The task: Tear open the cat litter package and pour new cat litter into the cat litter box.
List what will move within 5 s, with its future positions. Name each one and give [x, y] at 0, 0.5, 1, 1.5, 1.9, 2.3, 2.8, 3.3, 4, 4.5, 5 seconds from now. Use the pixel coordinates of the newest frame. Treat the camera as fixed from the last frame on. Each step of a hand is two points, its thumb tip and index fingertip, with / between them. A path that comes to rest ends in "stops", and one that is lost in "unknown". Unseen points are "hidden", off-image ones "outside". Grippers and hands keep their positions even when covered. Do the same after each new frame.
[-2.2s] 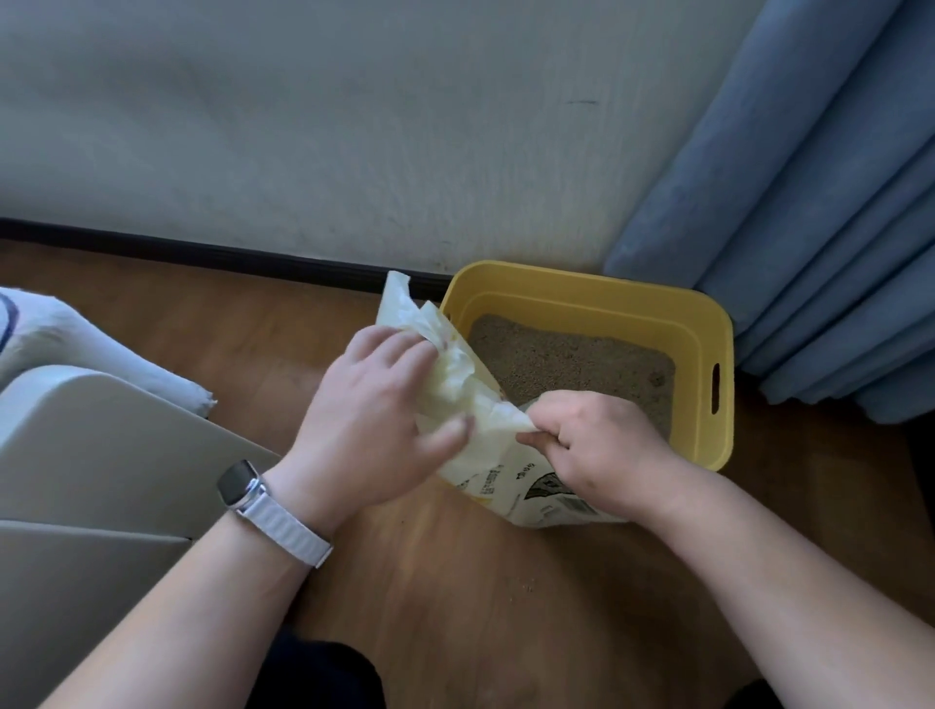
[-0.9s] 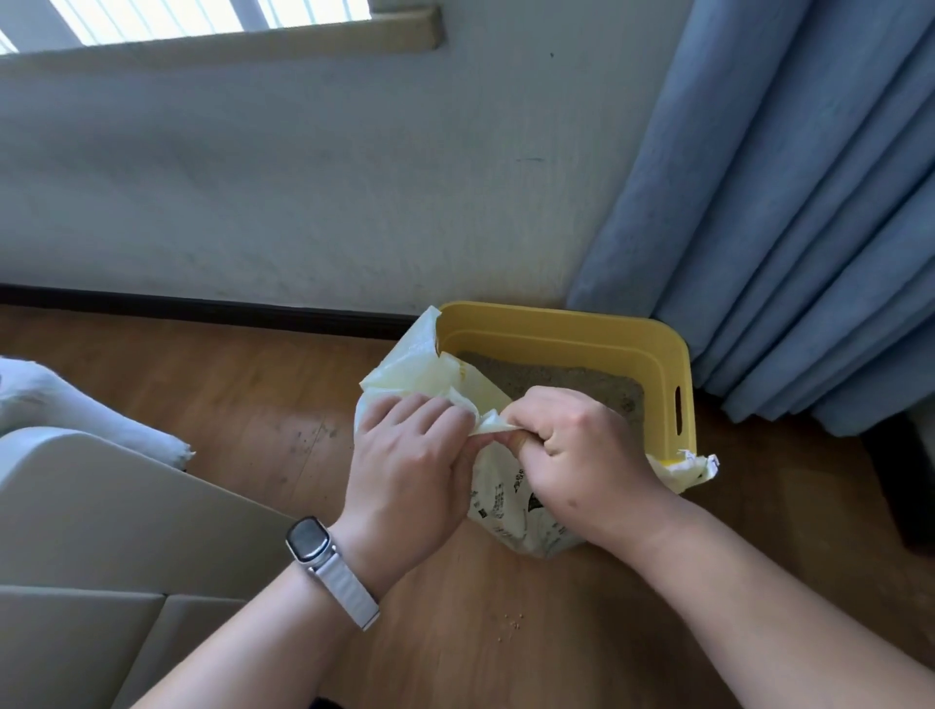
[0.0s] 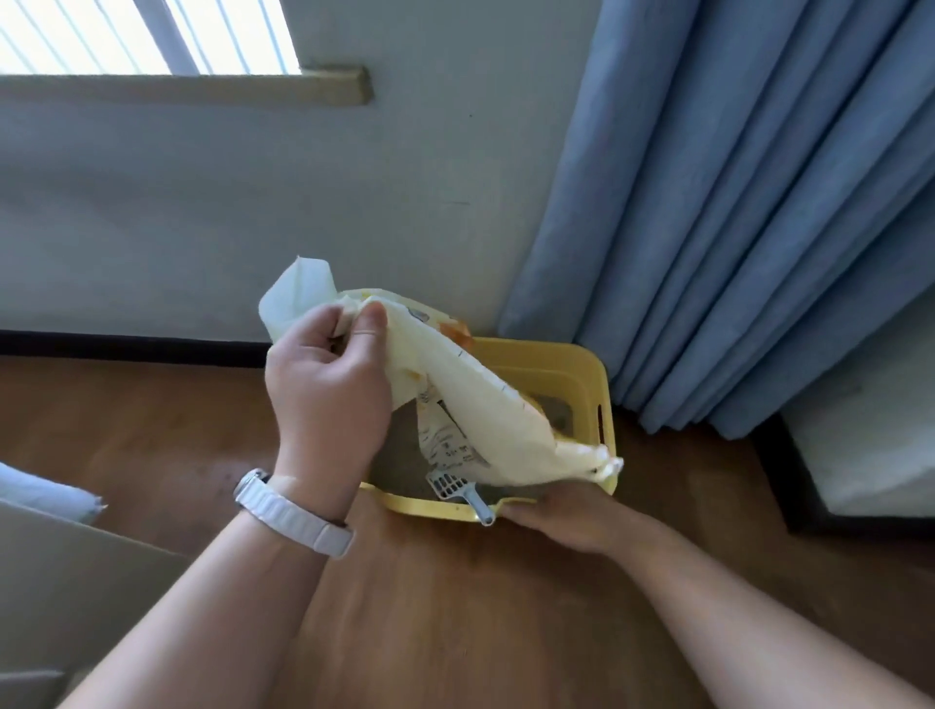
cream and yellow cat litter bag: [460, 402] [471, 391] [469, 374] [530, 356] [536, 329] [561, 324] [579, 315] [567, 296] [555, 295] [565, 304] [603, 311]
left hand: [372, 304]/[369, 354] [352, 244]/[356, 311] [333, 329]/[332, 380] [414, 340]/[409, 378] [420, 344]/[418, 365] [442, 346]/[447, 357] [450, 348]/[459, 362] [447, 333]/[455, 346] [431, 348]/[447, 356] [446, 356]/[459, 371] [476, 366]/[489, 382]
right hand: [496, 521]/[510, 481] [490, 490]/[501, 478] [561, 435]/[555, 432] [651, 399]/[648, 403] [659, 368]/[662, 377] [683, 360]/[689, 362] [701, 318]/[707, 325] [700, 278]/[709, 284] [693, 259]/[710, 270] [706, 259]/[725, 272] [757, 264]/[776, 274]

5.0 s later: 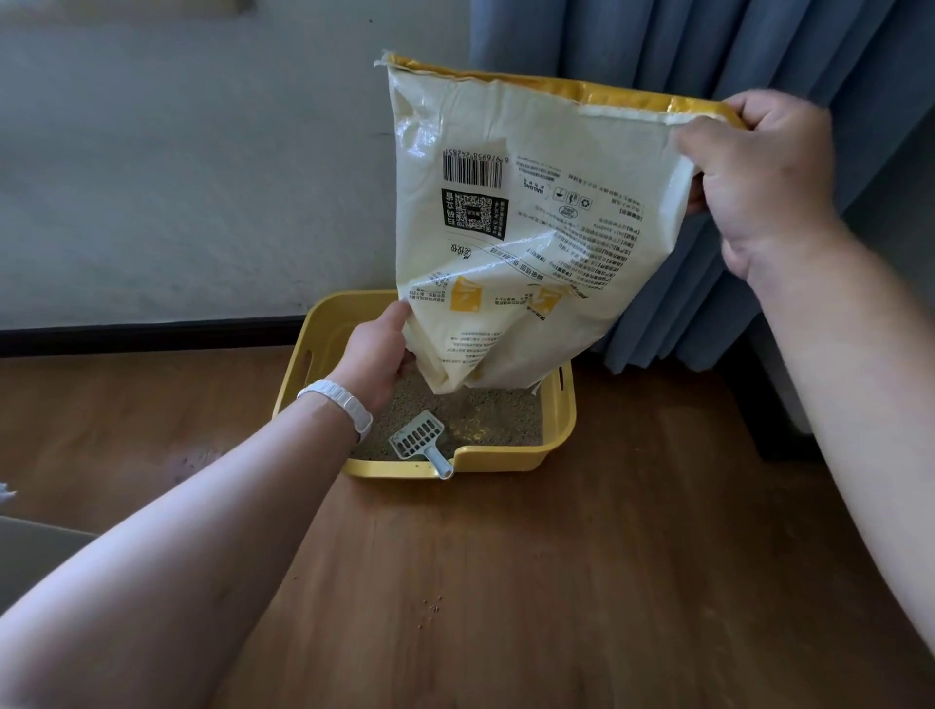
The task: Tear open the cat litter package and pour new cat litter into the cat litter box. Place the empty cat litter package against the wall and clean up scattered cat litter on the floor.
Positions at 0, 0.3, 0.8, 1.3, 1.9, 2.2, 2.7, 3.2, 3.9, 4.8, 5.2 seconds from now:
cream and yellow cat litter bag: [526, 222] [560, 224] [575, 226] [531, 223] [494, 259] [510, 360] [526, 459] [473, 487] [471, 460] [442, 396] [223, 345]
left hand: [407, 307]/[425, 324] [433, 315]/[448, 330] [429, 313]/[446, 330] [383, 288]/[397, 297] [341, 248]/[351, 274] [371, 244]/[363, 276] [440, 323]/[431, 334] [430, 282]/[421, 307] [394, 242]/[415, 279] [289, 278]/[314, 275] [74, 225]/[100, 221]
right hand: [679, 136]/[698, 141] [718, 128]/[741, 136] [739, 123]/[756, 126] [679, 189]/[706, 192] [626, 340]/[621, 332] [650, 240]/[613, 225] [441, 304]/[449, 336] [438, 341]/[430, 341] [435, 318]/[411, 326] [440, 258]/[396, 261] [305, 188]/[267, 199]

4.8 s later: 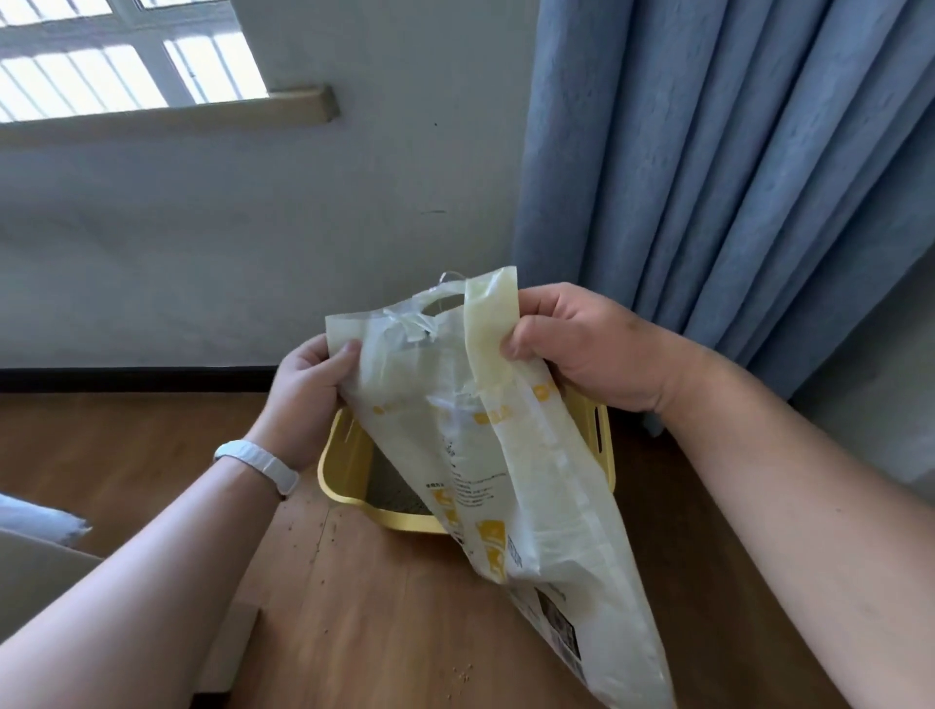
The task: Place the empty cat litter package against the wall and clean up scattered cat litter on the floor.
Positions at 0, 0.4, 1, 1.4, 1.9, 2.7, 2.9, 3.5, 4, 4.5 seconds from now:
cream and yellow cat litter bag: [504, 475] [383, 425] [141, 325] [124, 300] [193, 325] [284, 511] stops
left hand: [357, 347]/[377, 342] [192, 305]/[211, 300] outside outside [68, 256]/[80, 267] [130, 250]/[114, 218] [191, 300]/[190, 259] [382, 439]/[373, 388] [419, 555]/[415, 503] [416, 688]/[421, 621]
right hand: [502, 344]/[461, 344] [391, 285]/[359, 295] [164, 201]/[166, 231] [184, 206]/[200, 225] [242, 268]/[241, 281] [236, 290]/[257, 266] [257, 317]/[284, 293] [430, 430]/[435, 391] [474, 532]/[466, 488] [485, 647]/[481, 597]

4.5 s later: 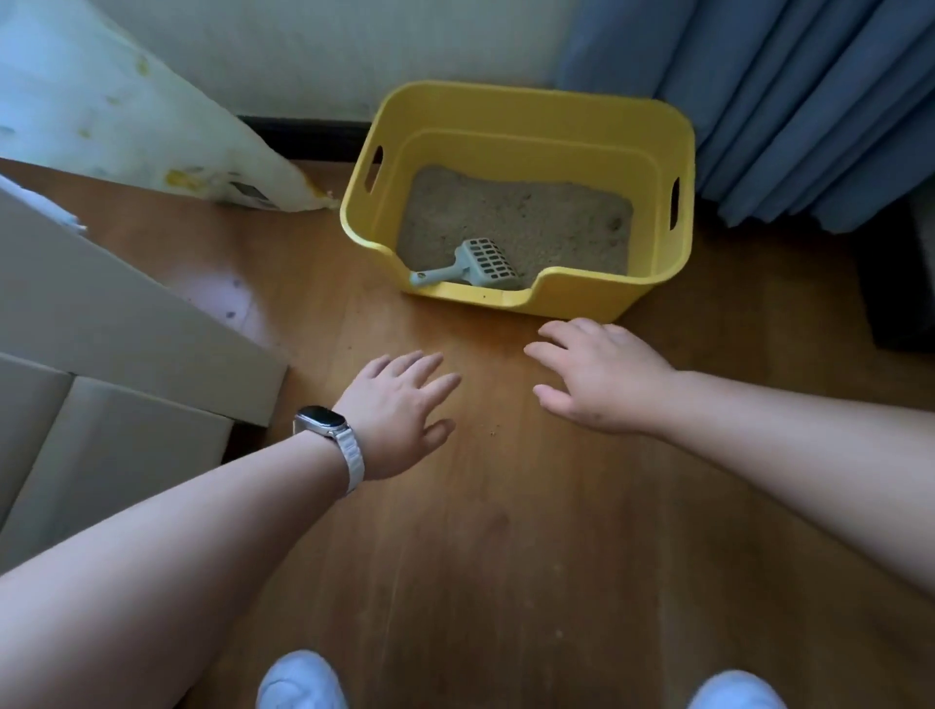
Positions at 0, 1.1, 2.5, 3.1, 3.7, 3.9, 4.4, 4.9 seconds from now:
left hand: [457, 415]/[461, 366] [415, 449]/[432, 441] [469, 478]/[437, 430] [467, 494]/[453, 443] [493, 505]/[476, 450] [490, 494]/[474, 439] [477, 495]/[478, 441] [417, 411]/[431, 404]
right hand: [533, 384]/[527, 347] [476, 474]/[485, 418] [495, 481]/[500, 427] [502, 499]/[493, 454] [505, 502]/[497, 463] [514, 501]/[508, 461] [496, 500]/[491, 451] [475, 458]/[483, 427]

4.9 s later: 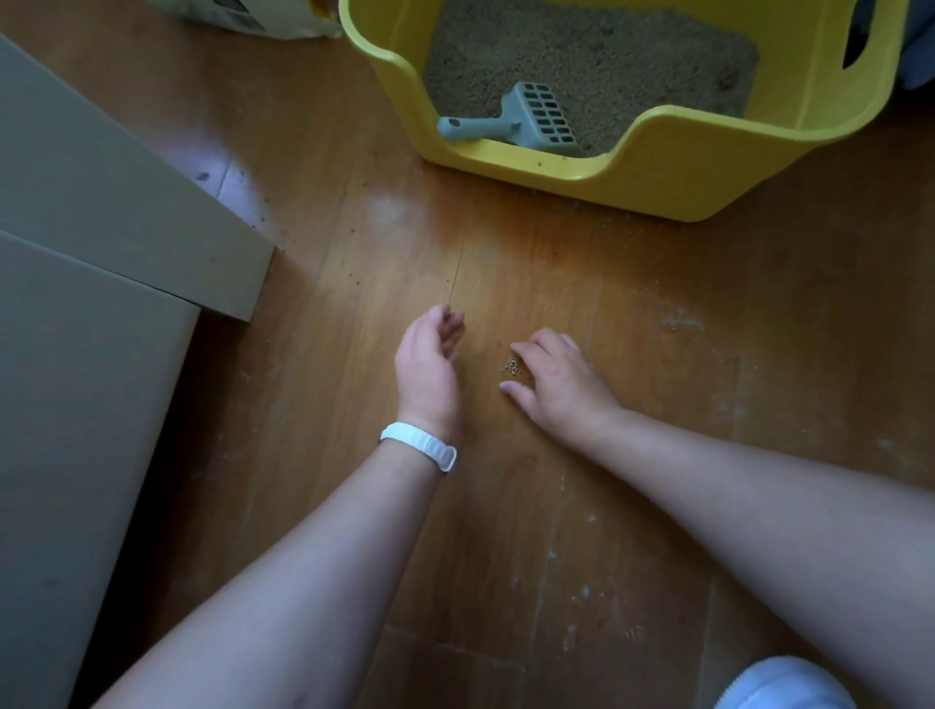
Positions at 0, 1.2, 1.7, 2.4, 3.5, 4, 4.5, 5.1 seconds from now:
small bunch of litter granules: [511, 365] [508, 363] [504, 367] [437, 368] [439, 391] stops
left hand: [436, 315]/[454, 308] [405, 330]/[452, 330] [409, 331]/[457, 333] [408, 327]/[458, 319] [412, 352]/[459, 346] [413, 353]/[458, 344] [418, 347]/[463, 336] [416, 354]/[460, 344]
right hand: [504, 381]/[515, 344] [522, 352]/[514, 350] [503, 363]/[505, 364] [506, 346]/[496, 337] [537, 365]/[525, 350] [523, 368]/[525, 354] [426, 382]/[426, 381] [538, 371]/[548, 364]

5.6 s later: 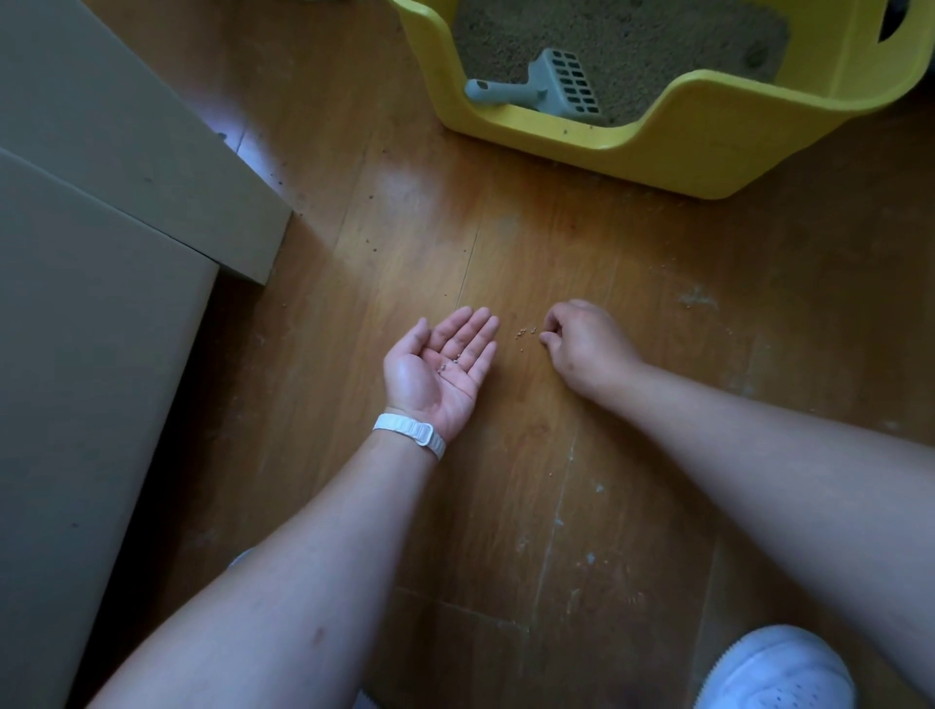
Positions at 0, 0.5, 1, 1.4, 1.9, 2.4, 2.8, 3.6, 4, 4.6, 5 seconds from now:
small bunch of litter granules: [449, 364] [450, 368] [464, 363] [430, 363] [427, 372] [430, 368] [431, 366] [456, 348] [434, 355] [442, 364] [450, 359]
left hand: [436, 323]/[480, 315] [430, 327]/[479, 320] [455, 317]/[501, 314] [418, 324]/[459, 315] [413, 330]/[455, 321] [417, 332]/[457, 322] [415, 330]/[456, 321] [445, 309]/[486, 299] [422, 320]/[462, 305] [434, 329]/[474, 317] [442, 323]/[481, 312]
right hand: [544, 329]/[549, 330] [546, 314]/[545, 321] [469, 347]/[468, 352] [539, 329]/[541, 330] [513, 332]/[524, 324] [521, 319]/[527, 324] [533, 318]/[524, 312] [520, 311]/[517, 312] [543, 331]/[546, 326] [526, 322]/[535, 326] [529, 322]/[542, 327]

